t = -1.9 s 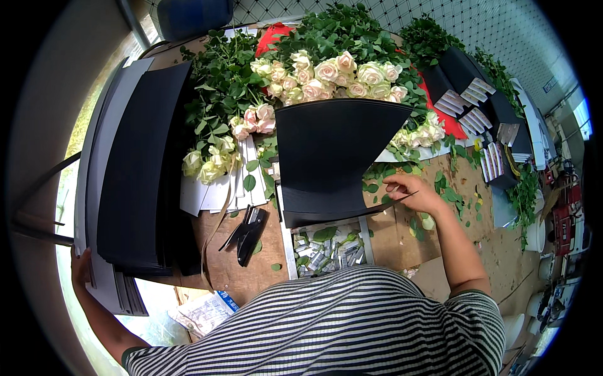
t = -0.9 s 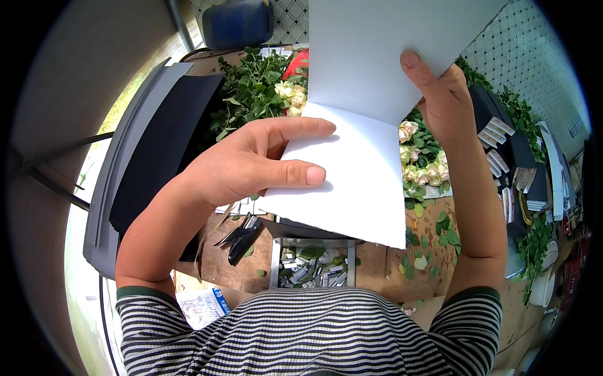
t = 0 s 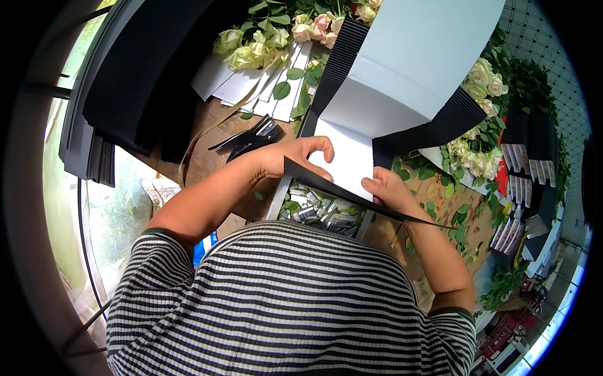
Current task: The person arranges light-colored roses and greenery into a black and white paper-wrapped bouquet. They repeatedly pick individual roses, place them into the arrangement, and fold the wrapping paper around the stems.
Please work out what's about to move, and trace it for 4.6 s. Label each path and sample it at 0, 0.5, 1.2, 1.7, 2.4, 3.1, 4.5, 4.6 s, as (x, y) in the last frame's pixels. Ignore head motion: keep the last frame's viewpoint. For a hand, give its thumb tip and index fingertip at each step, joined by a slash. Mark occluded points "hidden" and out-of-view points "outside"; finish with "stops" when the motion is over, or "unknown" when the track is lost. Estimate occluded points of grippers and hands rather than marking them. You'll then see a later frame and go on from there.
white folded paper sheet: (391, 99) (383, 98) (359, 78) (356, 59) (355, 64) (356, 58) (362, 71) (364, 70)
pale rose with leafy stem: (468, 40) (468, 40) (468, 40) (447, 38) hidden hidden (575, 173) (571, 179)
left hand: (327, 180)/(326, 163) (310, 190)/(295, 167) (340, 163)/(343, 134) (337, 167)/(344, 134) (338, 166)/(344, 135) (334, 165)/(340, 132) (327, 177)/(343, 144) (312, 185)/(339, 153)
right hand: (358, 179)/(355, 181) (342, 183)/(349, 186) (322, 195)/(325, 162) (465, 36)/(456, 21) unknown

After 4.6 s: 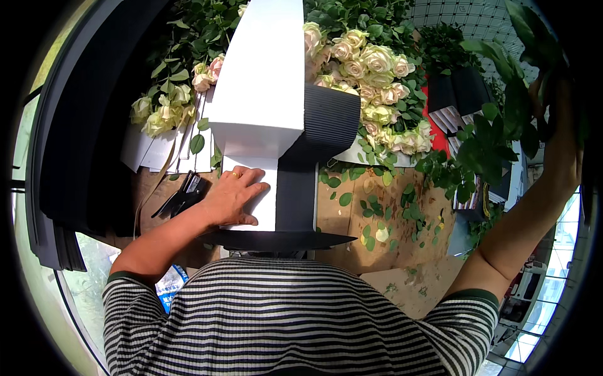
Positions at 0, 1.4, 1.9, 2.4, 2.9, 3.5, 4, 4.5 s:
pale rose with leafy stem: (499, 132) (304, 230) (307, 226) (316, 222) (273, 228) (269, 229) (274, 231) (301, 230)
pale rose with leafy stem: hidden (326, 33) (522, 49) (527, 80) (279, 201) (273, 214) (268, 214) (300, 213)
left hand: (252, 222)/(266, 185) (247, 237)/(248, 224) (248, 235)/(252, 220) (248, 233)/(250, 218) (241, 234)/(248, 222) (234, 227)/(238, 221) (251, 235)/(253, 210) (246, 236)/(249, 210)

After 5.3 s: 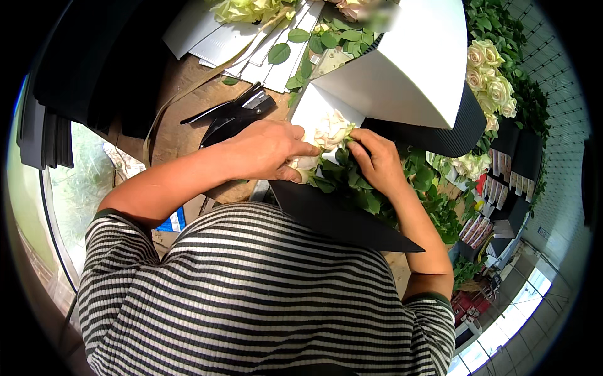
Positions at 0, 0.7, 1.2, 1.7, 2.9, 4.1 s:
pale rose with leafy stem: (349, 141) (333, 161) (356, 164) hidden hidden hidden
pale rose with leafy stem: hidden hidden (445, 18) (570, 92) (350, 129) (352, 146)
left hand: (294, 177)/(317, 150) (301, 183)/(327, 135) (300, 183)/(317, 135) (295, 182)/(315, 135) (302, 177)/(325, 136) (295, 186)/(311, 147)
right hand: (353, 145)/(350, 134) (338, 156)/(334, 150) (456, 21)/(444, 5) unknown

